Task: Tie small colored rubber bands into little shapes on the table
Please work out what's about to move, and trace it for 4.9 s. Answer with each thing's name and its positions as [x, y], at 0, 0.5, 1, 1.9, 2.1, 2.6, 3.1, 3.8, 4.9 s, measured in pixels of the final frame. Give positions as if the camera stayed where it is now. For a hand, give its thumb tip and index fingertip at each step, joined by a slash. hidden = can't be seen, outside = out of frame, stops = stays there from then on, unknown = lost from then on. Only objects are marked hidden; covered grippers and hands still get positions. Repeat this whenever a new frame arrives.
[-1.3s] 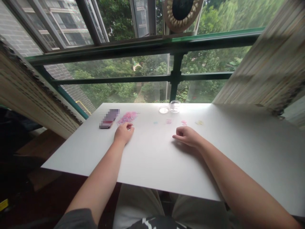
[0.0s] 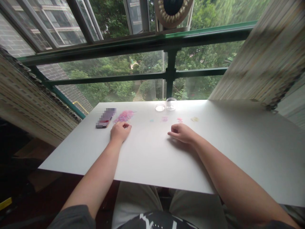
small purple rubber band: hidden [128, 125] [158, 132] [164, 128] stops
left hand: [130, 126]/[128, 126] [128, 126]/[127, 127] [157, 132]/[156, 133] [164, 127]/[163, 130] [164, 128]/[163, 130] stops
right hand: [169, 134]/[175, 136] [169, 133]/[175, 135] [167, 134]/[167, 133] [165, 130]/[167, 130] [167, 130]/[167, 129] [168, 130]/[167, 130] stops

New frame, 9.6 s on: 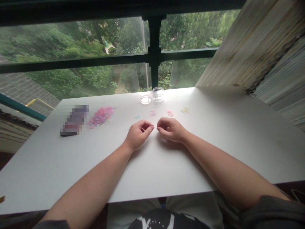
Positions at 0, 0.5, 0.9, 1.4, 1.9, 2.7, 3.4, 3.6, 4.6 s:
small purple rubber band: [156, 127] [155, 126] [155, 128] [157, 129] [156, 129] [155, 116] [155, 114] [154, 114] hidden
left hand: [153, 128]/[153, 128] [154, 128]/[153, 129] [154, 128]/[153, 130] [156, 130]/[156, 130] [154, 130]/[155, 130] [153, 130]/[152, 132] [152, 130]/[151, 132] [148, 129]/[147, 130] [110, 125]/[110, 124]
right hand: [160, 130]/[160, 130] [156, 133]/[156, 126] [158, 129]/[158, 129] [159, 129]/[159, 131] [158, 130]/[160, 132] [157, 116]/[156, 118] [157, 116]/[156, 114] [156, 118]/[156, 111] [158, 120]/[155, 117]

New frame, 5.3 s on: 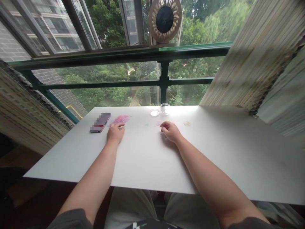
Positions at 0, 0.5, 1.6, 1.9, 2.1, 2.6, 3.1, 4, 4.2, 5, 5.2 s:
small yellow rubber band: hidden [125, 128] [160, 131] [160, 133] [161, 133] [160, 134] [160, 134] [159, 132] [159, 133] [160, 134] [160, 135]
left hand: [123, 128]/[124, 125] [124, 129]/[124, 128] [161, 131]/[162, 131] [160, 133]/[160, 134] [160, 134]/[160, 133] [159, 135]/[159, 135] [158, 133]/[158, 135] [158, 132]/[158, 135] [158, 132]/[158, 135] [159, 134]/[158, 136] [160, 135]/[159, 137]
right hand: [163, 129]/[161, 128] [162, 129]/[161, 130] [161, 133]/[161, 133] [162, 134]/[162, 135] [162, 134]/[162, 135] [163, 134]/[163, 136] [163, 134]/[163, 136] [162, 136]/[162, 134] [161, 137]/[162, 135] [162, 135]/[162, 137] [162, 135]/[162, 137]

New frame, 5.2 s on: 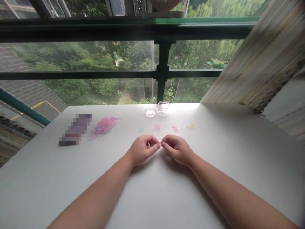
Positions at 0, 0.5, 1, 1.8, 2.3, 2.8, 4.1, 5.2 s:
small yellow rubber band: [161, 144] [160, 144] [160, 144] [161, 142] [161, 142] [164, 139] [172, 132] [198, 122]
right hand: [163, 145]/[162, 147] [163, 144]/[163, 148] [163, 144]/[163, 145] [163, 143]/[163, 145] [163, 143]/[164, 144] [166, 141]/[165, 142] [175, 135]/[174, 136] [199, 123]/[197, 123]

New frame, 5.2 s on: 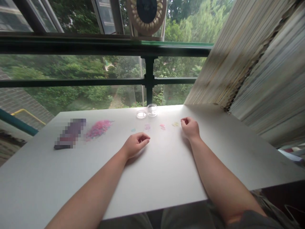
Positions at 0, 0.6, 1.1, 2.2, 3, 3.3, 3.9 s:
small pale rubber band: hidden hidden hidden [113, 137] [149, 141] stops
left hand: [149, 141]/[149, 140] [146, 140]/[146, 139] [126, 143]/[127, 142] [113, 138]/[114, 140] [149, 142]/[146, 145] [149, 142]/[147, 145] [148, 140]/[149, 142]
right hand: [182, 121]/[181, 122] [186, 118]/[184, 118] [179, 123]/[180, 125] [153, 144]/[153, 146] [151, 146]/[150, 142] [152, 144]/[152, 143] [152, 143]/[153, 144]

